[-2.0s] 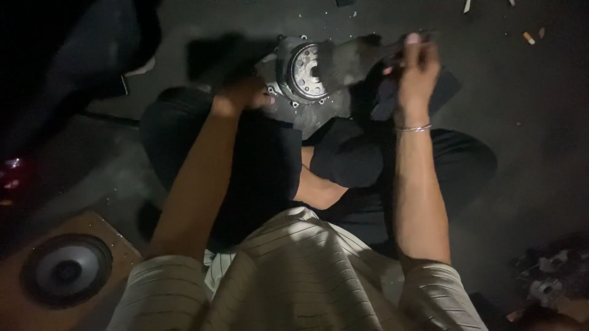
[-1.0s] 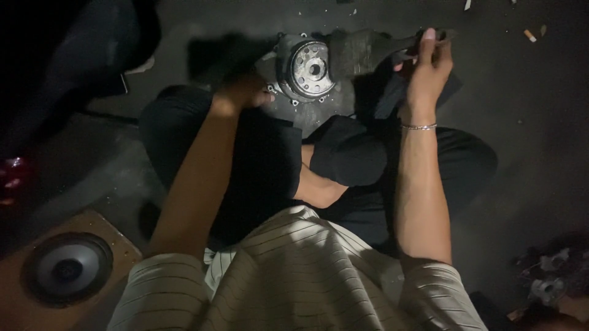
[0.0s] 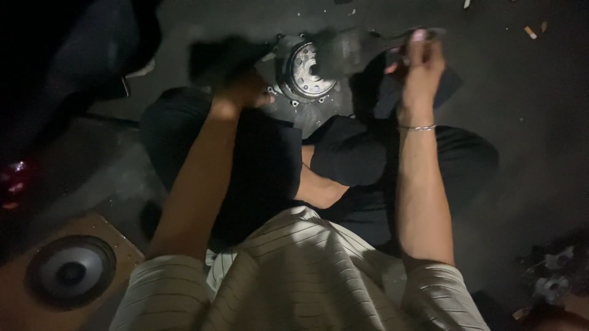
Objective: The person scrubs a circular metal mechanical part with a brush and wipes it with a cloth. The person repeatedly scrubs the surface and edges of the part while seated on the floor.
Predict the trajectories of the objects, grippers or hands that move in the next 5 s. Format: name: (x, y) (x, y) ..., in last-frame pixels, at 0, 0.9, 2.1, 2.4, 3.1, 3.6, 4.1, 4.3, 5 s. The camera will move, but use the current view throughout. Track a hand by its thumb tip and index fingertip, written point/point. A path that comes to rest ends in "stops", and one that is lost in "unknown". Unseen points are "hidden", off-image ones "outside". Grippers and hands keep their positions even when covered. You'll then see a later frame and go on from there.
wide dark paintbrush: (366, 49) (366, 39) (349, 52) (332, 77) (368, 37) (349, 54) (342, 54) (362, 53) (358, 60)
right hand: (414, 36)/(404, 44) (407, 37)/(405, 37) (392, 38)/(390, 46) (367, 48)/(364, 54) (409, 35)/(406, 37) (390, 41)/(387, 50) (387, 41)/(384, 38) (406, 33)/(402, 40) (398, 38)/(396, 47)

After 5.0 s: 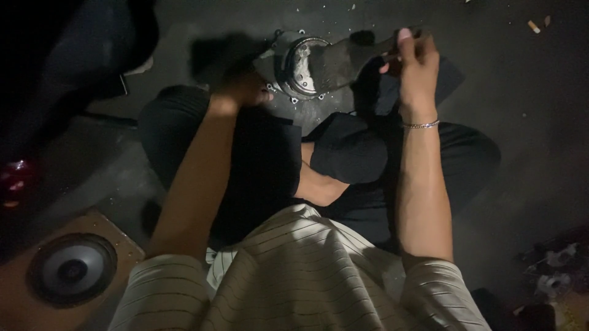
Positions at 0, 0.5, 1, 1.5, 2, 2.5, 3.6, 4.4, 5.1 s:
wide dark paintbrush: (359, 58) (354, 64) (360, 58) (351, 68) (366, 55) (362, 55) (344, 66) (342, 59) (346, 59)
left hand: (272, 95)/(269, 84) (272, 96)/(270, 87) (272, 95)/(272, 82) (273, 97)/(271, 71) (272, 95)/(273, 81) (274, 96)/(270, 82) (272, 94)/(271, 87) (273, 95)/(271, 84) (273, 95)/(269, 79)
right hand: (399, 35)/(398, 45) (399, 37)/(396, 46) (403, 36)/(399, 44) (398, 37)/(394, 49) (410, 32)/(405, 48) (406, 34)/(400, 42) (384, 38)/(379, 49) stops

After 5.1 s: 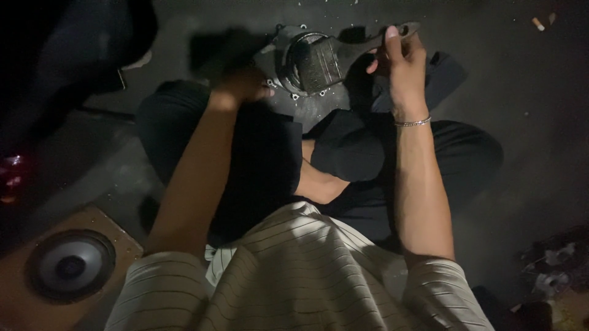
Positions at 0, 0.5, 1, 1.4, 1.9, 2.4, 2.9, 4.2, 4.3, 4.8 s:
wide dark paintbrush: (348, 55) (342, 58) (339, 60) (332, 58) (335, 67) (361, 54) (378, 67) (390, 57) (388, 59) (379, 59)
left hand: (273, 92)/(269, 75) (271, 91)/(268, 79) (273, 90)/(270, 81) (275, 91)/(271, 82) (272, 92)/(272, 80) (274, 93)/(273, 80) (273, 68)/(268, 72) (288, 104)/(280, 86) (292, 110)/(291, 65) (286, 89)/(289, 53)
right hand: (389, 32)/(384, 43) (382, 35)/(376, 44) (377, 36)/(379, 44) (375, 33)/(373, 47) (373, 36)/(371, 50) (400, 32)/(398, 47) (428, 38)/(421, 51) (435, 46)/(431, 61) (434, 46)/(429, 64) (427, 50)/(420, 52)

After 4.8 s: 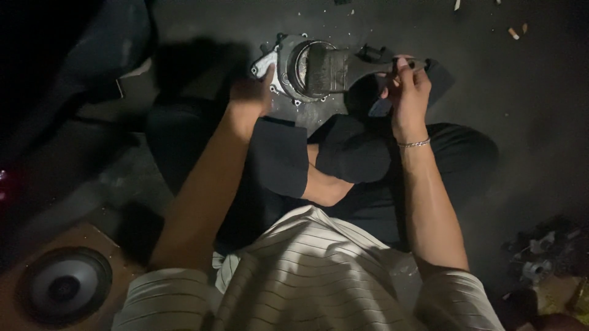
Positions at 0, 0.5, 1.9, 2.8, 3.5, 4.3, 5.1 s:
wide dark paintbrush: (359, 70) (364, 69) (344, 76) (364, 55) (357, 65) stops
left hand: (270, 98)/(271, 63) (271, 100)/(268, 64) (260, 107)/(265, 62) (270, 73)/(256, 95) (263, 95)/(265, 59) (265, 78)/(267, 62) (265, 102)/(262, 68)
right hand: (403, 61)/(397, 63) (407, 61)/(404, 63) (391, 61)/(389, 77) (410, 53)/(404, 55) (402, 58)/(397, 60) (403, 58)/(397, 59) (400, 59)/(396, 69)

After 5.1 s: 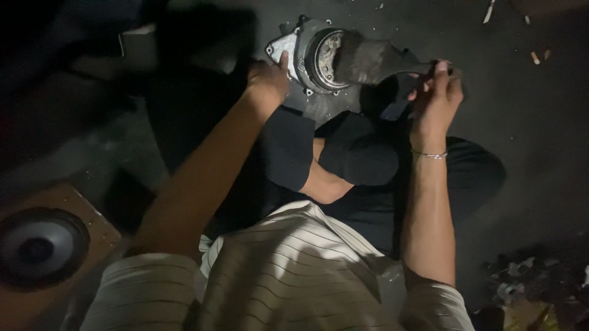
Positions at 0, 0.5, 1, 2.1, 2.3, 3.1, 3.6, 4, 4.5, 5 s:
wide dark paintbrush: (391, 62) (381, 70) (383, 65) (390, 63) (361, 86) (376, 72) (388, 59) (377, 63) (369, 76) (387, 65)
left hand: (283, 86)/(284, 50) (290, 28)/(295, 27) (305, 25)/(317, 17) (306, 17)/(313, 29) (308, 25)/(315, 29) (300, 30)/(308, 27) (303, 27)/(304, 23) (305, 25)/(307, 27) (304, 31)/(306, 24) (304, 28)/(302, 25)
right hand: (439, 65)/(430, 75) (436, 70)/(426, 77) (434, 64)/(424, 71) (440, 66)/(429, 76) (413, 68)/(407, 81) (425, 67)/(419, 67) (434, 67)/(426, 64) (427, 66)/(421, 65) (417, 68)/(411, 70) (433, 66)/(427, 63)

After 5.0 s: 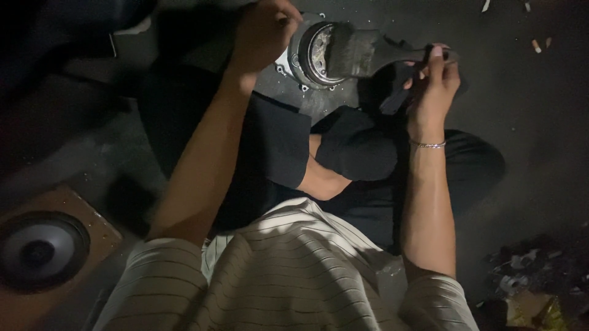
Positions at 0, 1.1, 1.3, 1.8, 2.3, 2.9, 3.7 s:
wide dark paintbrush: (385, 53) (357, 58) (381, 44) (372, 44) (368, 45) (384, 39) (389, 38)
left hand: (299, 19)/(296, 16) (288, 14)/(287, 23) (286, 17)/(283, 27) (281, 24)/(281, 35) (285, 85)/(278, 35) (285, 85)/(280, 35) (285, 81)/(284, 41)
right hand: (432, 52)/(426, 50) (403, 55)/(398, 51) (424, 53)/(418, 50) (424, 54)/(418, 49) (425, 47)/(421, 43) (432, 40)/(428, 37) (437, 41)/(431, 39)

